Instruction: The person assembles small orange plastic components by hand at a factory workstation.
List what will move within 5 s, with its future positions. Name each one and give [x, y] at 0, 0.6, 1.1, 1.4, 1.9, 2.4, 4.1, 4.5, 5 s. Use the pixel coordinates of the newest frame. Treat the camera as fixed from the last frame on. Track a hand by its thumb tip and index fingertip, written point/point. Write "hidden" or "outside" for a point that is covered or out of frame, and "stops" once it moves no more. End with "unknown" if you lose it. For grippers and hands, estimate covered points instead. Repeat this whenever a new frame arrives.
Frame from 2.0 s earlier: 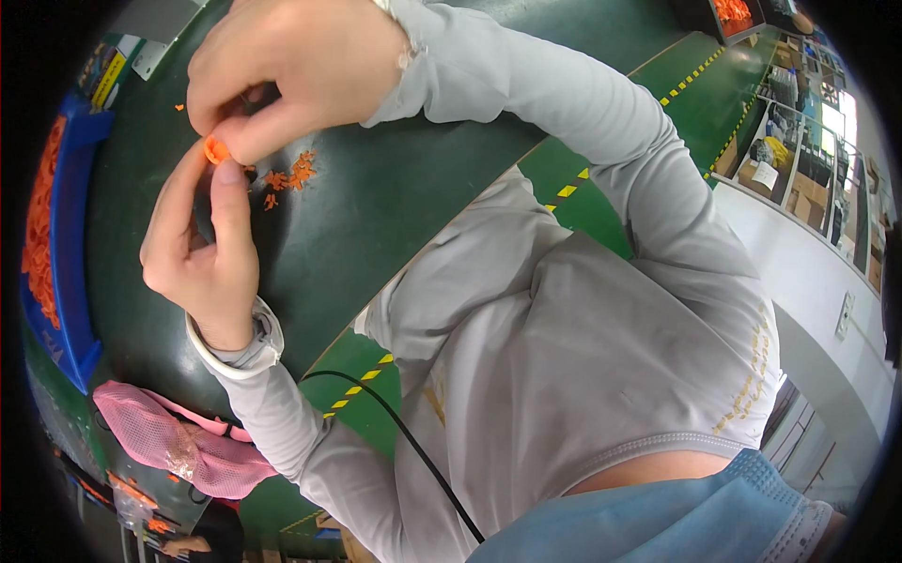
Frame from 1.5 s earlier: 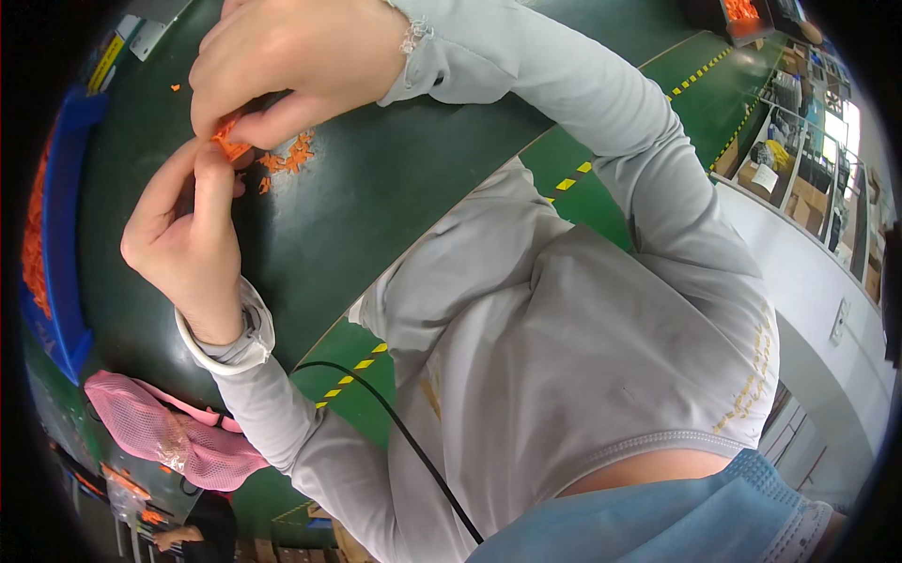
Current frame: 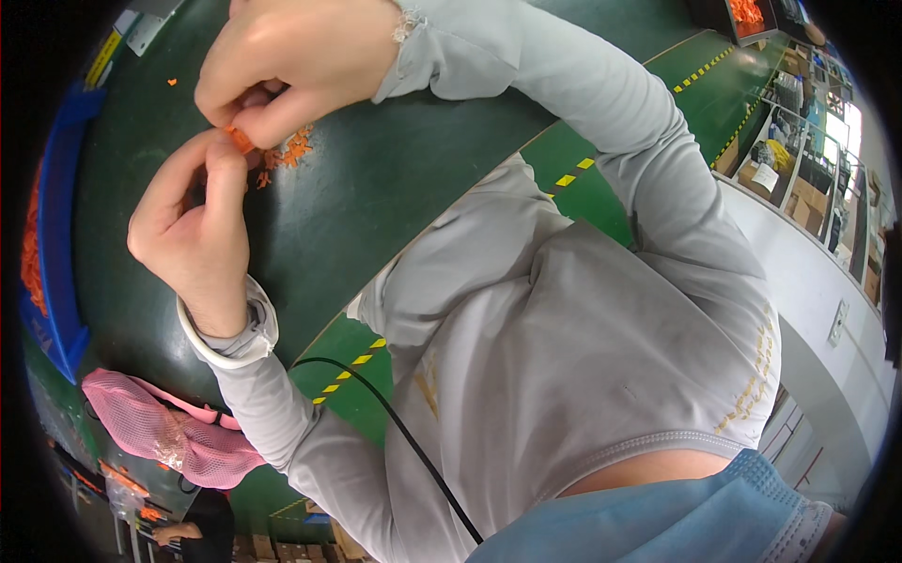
orange plastic housing: [240, 139] [213, 129] [184, 117] [165, 126] hidden hidden hidden hidden hidden
orange plastic housing: hidden hidden hidden hidden outside outside [185, 123] [183, 122] [175, 124]
left hand: [223, 139]/[227, 131] [183, 135]/[211, 119] [169, 148]/[169, 106] [166, 135]/[155, 103] unknown
right hand: [252, 122]/[260, 97] [237, 144]/[234, 100] [213, 112]/[215, 85] [199, 129]/[178, 97] outside outside [176, 58]/[174, 45] [219, 58]/[214, 45] [219, 76]/[209, 59]

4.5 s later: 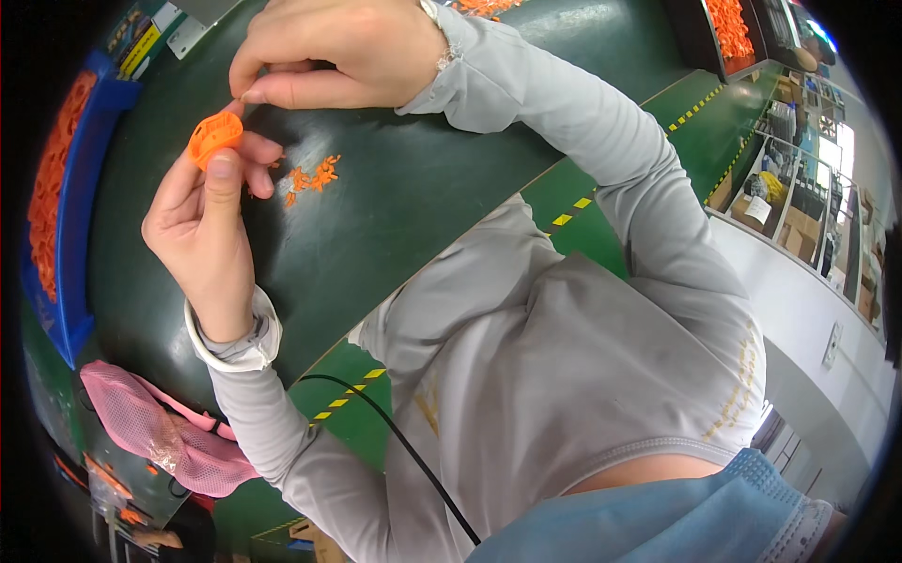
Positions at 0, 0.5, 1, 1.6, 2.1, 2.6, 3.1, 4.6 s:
orange plastic housing: [216, 138] [209, 139] [208, 141] [247, 140] [263, 145] [263, 147] [270, 141] [276, 153]
left hand: [222, 146]/[239, 107] [200, 158]/[240, 109] [188, 166]/[242, 112] [263, 145]/[246, 122] [276, 146]/[254, 127] [284, 148]/[261, 133] [285, 147]/[267, 132] [254, 156]/[276, 147]
right hand: [262, 85]/[260, 73] [260, 102]/[254, 85] [266, 114]/[262, 96] [250, 135]/[248, 113] [277, 119]/[276, 100] [275, 121]/[280, 105] [288, 117]/[277, 112] [354, 82]/[320, 71]

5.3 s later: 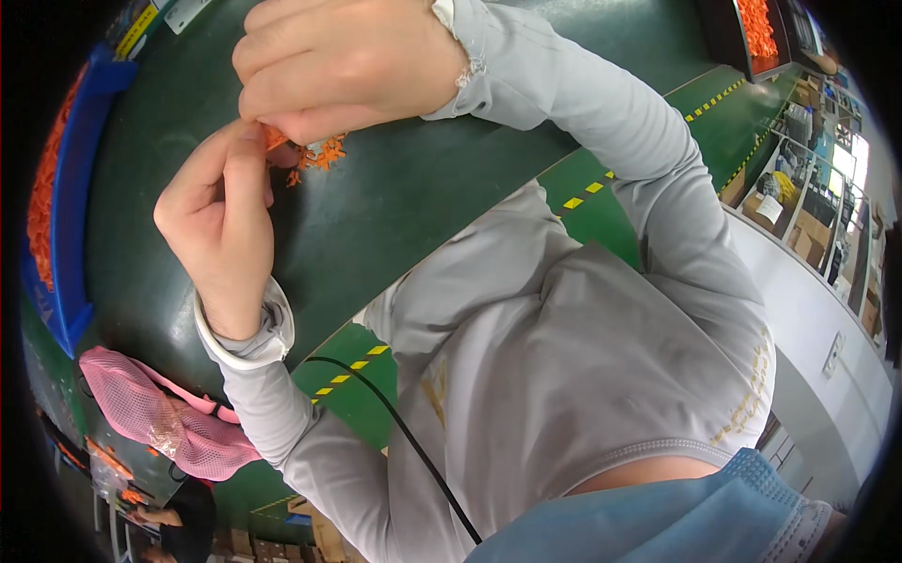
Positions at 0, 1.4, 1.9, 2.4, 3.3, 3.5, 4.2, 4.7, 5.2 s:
orange plastic housing: [272, 137] [247, 123] [230, 104] [230, 104] [294, 72] [299, 56] hidden hidden hidden
orange plastic housing: hidden hidden hidden hidden outside outside outside outside [223, 59]
left hand: [248, 133]/[270, 117] [204, 135]/[235, 104] [196, 141]/[199, 97] [204, 131]/[198, 97] [268, 88]/[265, 68] [271, 76]/[273, 62] unknown
right hand: [256, 114]/[226, 109] [272, 131]/[259, 94] [229, 127]/[204, 98] [274, 102]/[274, 74] [316, 76]/[278, 64] [319, 62]/[285, 45] [271, 110]/[242, 73] unknown

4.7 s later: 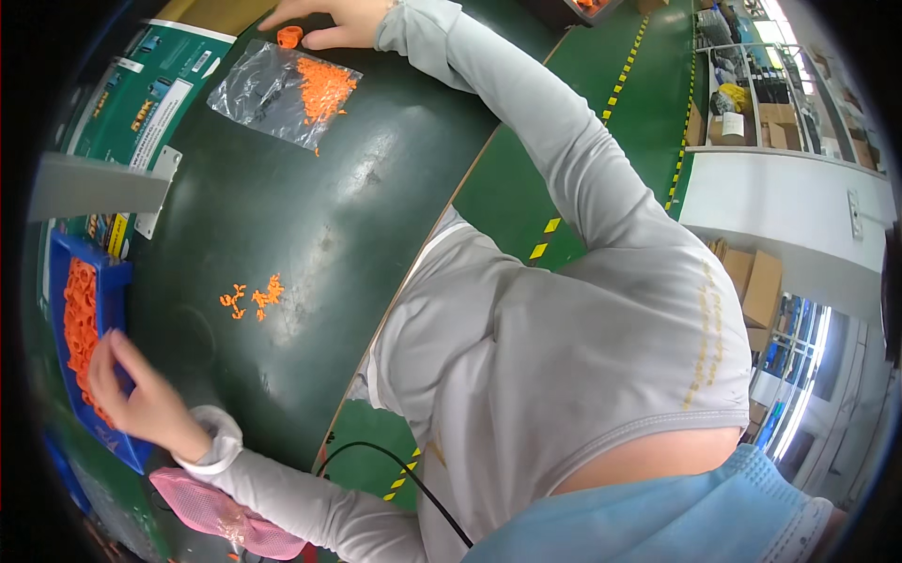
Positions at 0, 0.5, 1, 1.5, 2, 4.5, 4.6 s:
orange plastic housing: [289, 37] [181, 278] [163, 293] [165, 289] [174, 288] [217, 276] [217, 276]
left hand: [112, 339]/[106, 336] [177, 309]/[185, 250] [148, 307]/[155, 271] [149, 304]/[156, 272] [156, 305]/[170, 264] [231, 266]/[207, 264] [230, 266]/[207, 264]
right hand: [304, 34]/[262, 17] [191, 279]/[168, 270] [297, 261]/[289, 251] [295, 270]/[285, 266] [196, 203]/[191, 200] [216, 264]/[211, 251] [217, 263]/[212, 251]

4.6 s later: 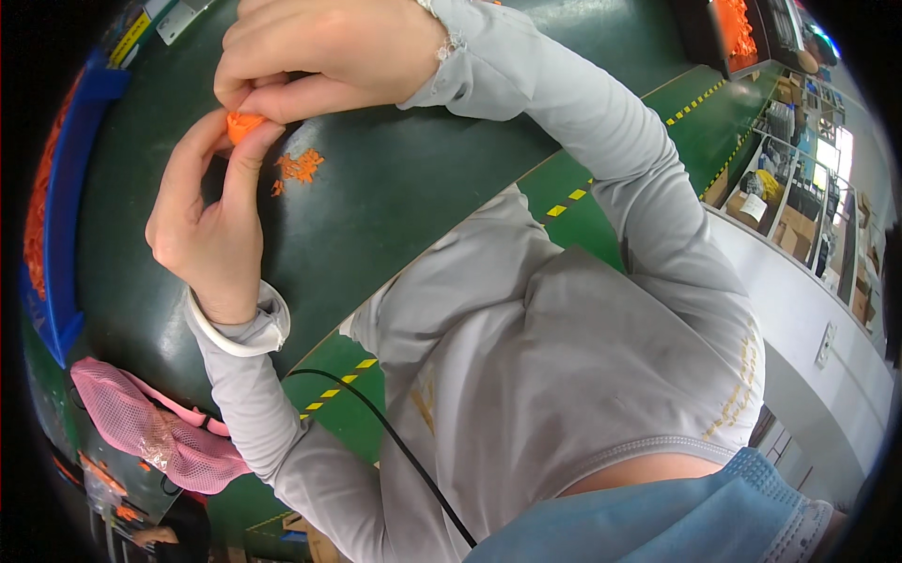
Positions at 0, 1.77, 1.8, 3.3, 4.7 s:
orange plastic housing: [244, 127] [254, 136] [255, 133] [232, 134] [213, 117]
left hand: [263, 121]/[232, 108] [234, 133]/[227, 126] [237, 132]/[229, 125] [205, 134]/[219, 120] [188, 152]/[188, 121]
right hand: [256, 108]/[259, 87] [267, 125]/[281, 97] [271, 125]/[284, 98] [257, 138]/[259, 101] [258, 135]/[233, 70]

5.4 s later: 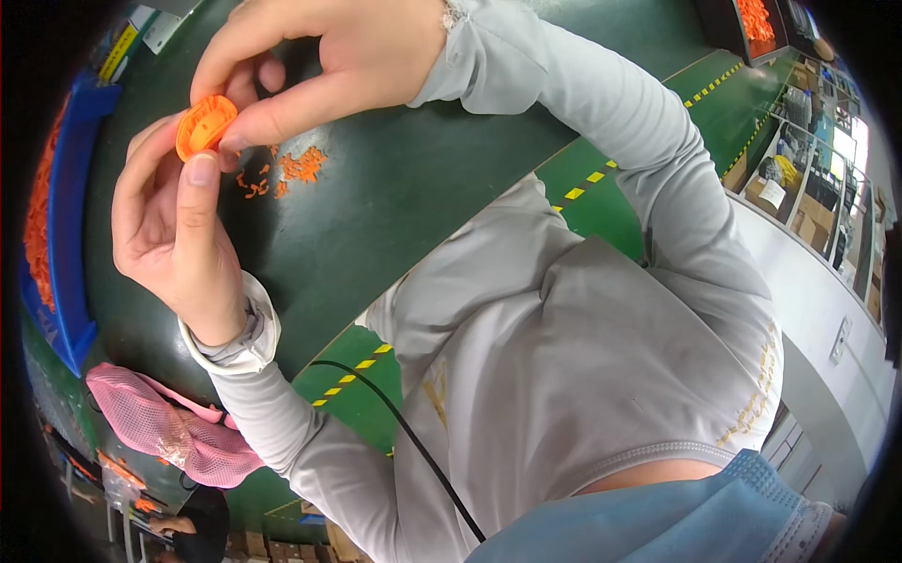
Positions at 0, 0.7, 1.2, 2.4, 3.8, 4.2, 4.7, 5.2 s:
left hand: [194, 152]/[178, 114] [183, 145]/[184, 117] [180, 164]/[184, 132] [215, 144]/[209, 117] [140, 164]/[141, 163] [142, 166]/[147, 152] [151, 154]/[156, 142] [160, 150]/[166, 135]
right hand: [249, 132]/[219, 98] [261, 135]/[251, 107] [253, 143]/[235, 63] [296, 105]/[246, 76] outside outside outside outside

